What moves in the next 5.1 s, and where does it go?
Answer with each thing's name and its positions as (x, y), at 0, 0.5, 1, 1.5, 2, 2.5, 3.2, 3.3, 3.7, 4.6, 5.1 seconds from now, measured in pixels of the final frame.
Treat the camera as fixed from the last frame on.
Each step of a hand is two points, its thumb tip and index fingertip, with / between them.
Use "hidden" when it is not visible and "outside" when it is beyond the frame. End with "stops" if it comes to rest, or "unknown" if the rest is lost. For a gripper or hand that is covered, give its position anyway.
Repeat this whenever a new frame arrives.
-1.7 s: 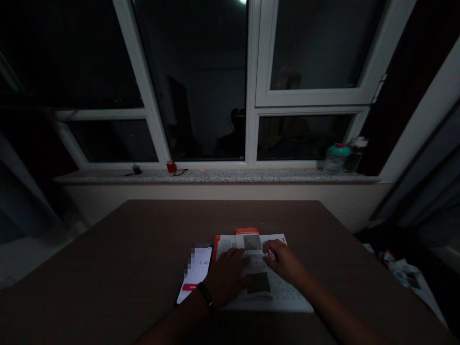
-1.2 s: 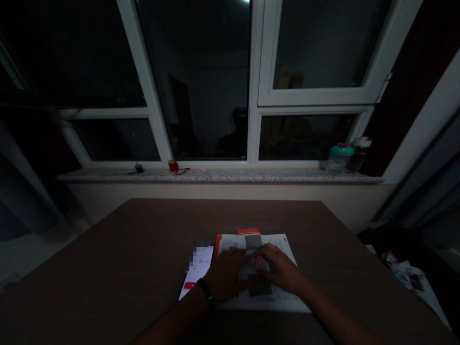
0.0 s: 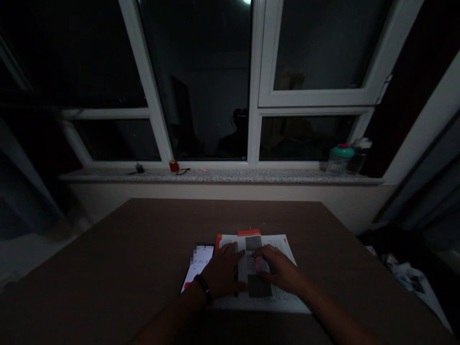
small pink craft knife: (259, 262) (259, 262) (275, 248) (274, 254) (273, 253) (270, 251) (268, 258) (268, 258) (268, 257) (270, 267) (265, 256)
left hand: (246, 293)/(244, 253) (247, 282)/(246, 253) (249, 283)/(255, 261) (251, 281)/(255, 260) (249, 286)/(254, 261) (243, 275)/(255, 261) (249, 292)/(255, 261) (249, 293)/(254, 261) (248, 292)/(254, 260) (249, 290)/(254, 260) (250, 283)/(254, 259)
right hand: (263, 273)/(254, 258) (263, 273)/(254, 259) (270, 251)/(268, 251) (269, 260)/(268, 253) (270, 259)/(266, 253) (269, 254)/(265, 246) (270, 261)/(262, 254) (271, 264)/(262, 257) (272, 264)/(262, 256) (273, 273)/(264, 269) (267, 261)/(258, 252)

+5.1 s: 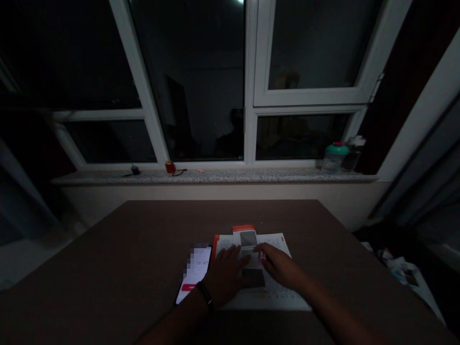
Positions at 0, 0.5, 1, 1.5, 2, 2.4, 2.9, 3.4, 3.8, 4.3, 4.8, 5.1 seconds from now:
printed paper strip with orange header: (249, 260) (247, 259) (247, 260) (247, 260) (247, 260) (247, 260) (247, 259) (246, 265) (245, 270) (249, 272) stops
small pink craft knife: (262, 256) (263, 253) (261, 265) (263, 275) (262, 278) (262, 264) (262, 266) (266, 254) (262, 259) (260, 254) stops
left hand: (247, 283)/(251, 259) (247, 280)/(257, 265) (249, 289)/(259, 260) (249, 289)/(257, 264) (238, 273)/(255, 266) (235, 278)/(254, 269) (245, 287)/(257, 264) (251, 287)/(257, 268) (254, 293)/(260, 270) (256, 295)/(259, 268) (255, 298)/(262, 266) (254, 294)/(262, 267)
right hand: (264, 261)/(255, 252) (264, 258)/(258, 249) (263, 273)/(256, 265) (265, 284)/(260, 278) (266, 286)/(261, 281) (264, 272)/(259, 265) (263, 275)/(258, 268) (266, 259)/(260, 251) (263, 263)/(255, 255) (262, 259)/(255, 251) (261, 261)/(254, 250) (260, 263)/(253, 250)

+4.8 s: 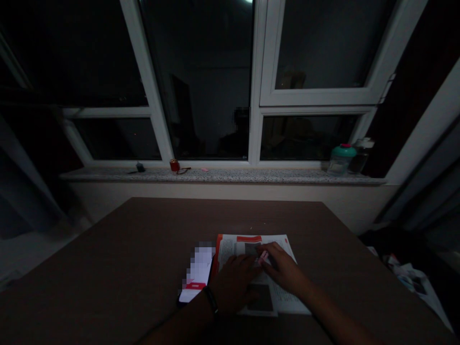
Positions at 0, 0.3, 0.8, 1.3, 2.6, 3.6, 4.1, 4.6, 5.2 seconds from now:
small pink craft knife: (262, 258) (262, 258) (261, 258) (260, 263) (259, 266) (270, 257) (270, 259) (269, 251) (268, 257)
left hand: (258, 298)/(266, 267) (257, 294)/(266, 268) (249, 281)/(256, 261) (233, 263)/(237, 248) (235, 264)/(238, 246) (255, 301)/(261, 267) (255, 301)/(261, 268) (254, 302)/(260, 268) (253, 295)/(259, 265)
right hand: (264, 262)/(258, 251) (264, 264)/(257, 250) (262, 265)/(254, 252) (262, 271)/(253, 254) (261, 275)/(251, 257) (271, 263)/(262, 250) (270, 268)/(261, 256) (269, 257)/(261, 244) (268, 264)/(259, 247)

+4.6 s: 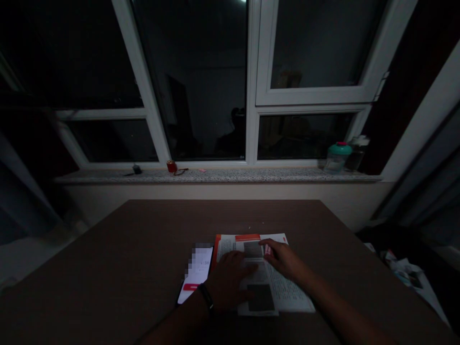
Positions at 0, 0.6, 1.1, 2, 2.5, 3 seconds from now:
printed paper strip with orange header: (254, 272) (253, 269) (249, 263) stops
small pink craft knife: (267, 250) (266, 256) (262, 253) (266, 269) stops
left hand: (253, 302)/(258, 267) (251, 294)/(257, 264) (247, 286)/(253, 258) (254, 294)/(253, 258) (243, 295)/(252, 260) (250, 298)/(255, 261)
right hand: (267, 256)/(259, 244) (266, 263)/(257, 247) (263, 260)/(257, 248) (268, 282)/(266, 275) (267, 279)/(266, 271) (269, 278)/(264, 269)

